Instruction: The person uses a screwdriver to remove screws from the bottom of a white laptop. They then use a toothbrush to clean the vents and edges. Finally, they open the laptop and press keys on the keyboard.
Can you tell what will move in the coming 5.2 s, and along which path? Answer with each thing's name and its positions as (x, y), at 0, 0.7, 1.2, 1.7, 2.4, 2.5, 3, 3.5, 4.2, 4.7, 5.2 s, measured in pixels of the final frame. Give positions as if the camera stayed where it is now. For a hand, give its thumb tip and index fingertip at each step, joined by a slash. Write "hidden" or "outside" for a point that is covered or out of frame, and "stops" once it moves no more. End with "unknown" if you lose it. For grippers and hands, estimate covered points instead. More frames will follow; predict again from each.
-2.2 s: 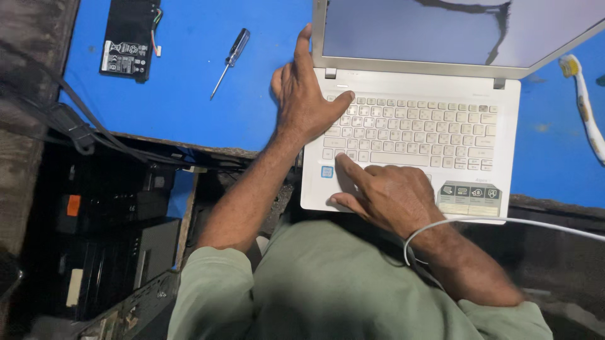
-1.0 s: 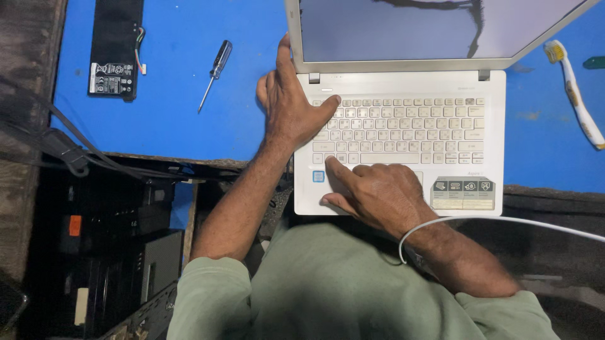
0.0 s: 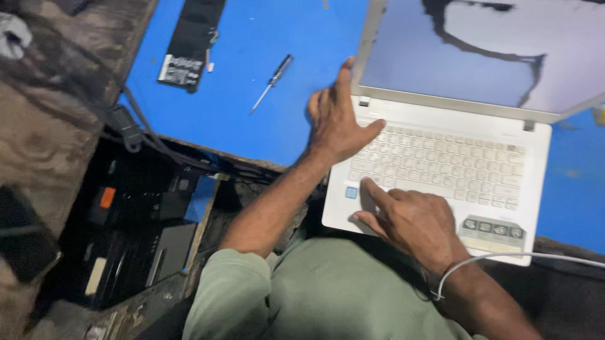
white Acer laptop: (446, 142) (446, 142) (447, 147) (450, 141) (479, 128) (483, 123) (478, 111) (475, 119) (452, 142) (442, 144) (448, 143)
left hand: (381, 126)/(347, 60) (377, 120)/(345, 65) (373, 118)/(356, 72) (372, 112)/(350, 68) (367, 103)/(365, 66) (361, 107)/(369, 68) (358, 133)/(376, 84) (346, 105)/(351, 82) (343, 119)/(339, 109) (343, 140)/(330, 104) (339, 158)/(324, 119)
right hand: (358, 218)/(366, 181) (423, 257)/(440, 201) (461, 252)/(495, 221) (479, 248)/(532, 232) (552, 217)/outside (572, 204)/outside (598, 155)/outside (586, 180)/outside (494, 257)/(541, 245) (462, 256)/(500, 245) (457, 256)/(493, 243)

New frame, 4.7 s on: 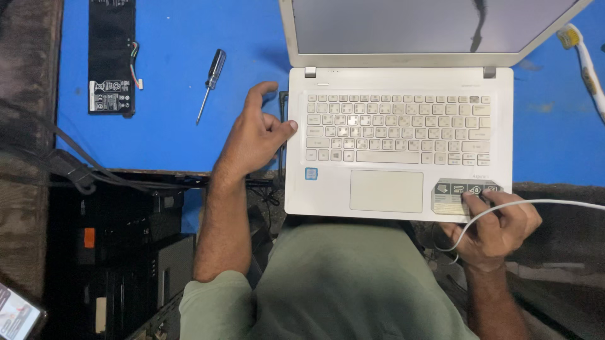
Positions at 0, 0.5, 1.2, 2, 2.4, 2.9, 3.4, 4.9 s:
white Acer laptop: (399, 106) (400, 105) (377, 103) stops
left hand: (292, 124)/(271, 87) (290, 143)/(267, 105) (265, 138)/(269, 124) (299, 156)/(307, 130) outside outside (270, 172)/(288, 153) (303, 171)/(315, 155)
right hand: (435, 217)/(471, 198) (431, 217)/(465, 197) (453, 162)/(471, 142) (448, 159)/(465, 139) (455, 163)/(471, 145) (461, 156)/(477, 145) (467, 148)/(483, 140) (465, 120)/(467, 112)

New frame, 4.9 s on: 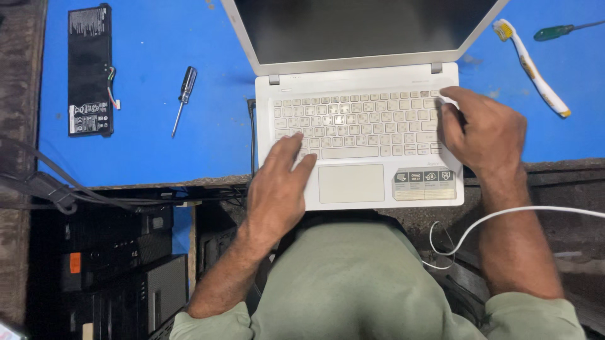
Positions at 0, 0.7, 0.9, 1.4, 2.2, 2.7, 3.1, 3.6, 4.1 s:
left hand: (297, 169)/(308, 153) (268, 114)/(270, 107) (292, 113)/(297, 107) (289, 104)/(299, 106) (291, 98)/(301, 98) stops
right hand: (449, 106)/(450, 98) (465, 108)/(469, 105) (464, 114)/(466, 109) (391, 159)/(396, 142) (314, 173)/(303, 149) (316, 178)/(303, 148) (315, 182)/(302, 152) (314, 176)/(303, 152) (314, 176)/(305, 154)

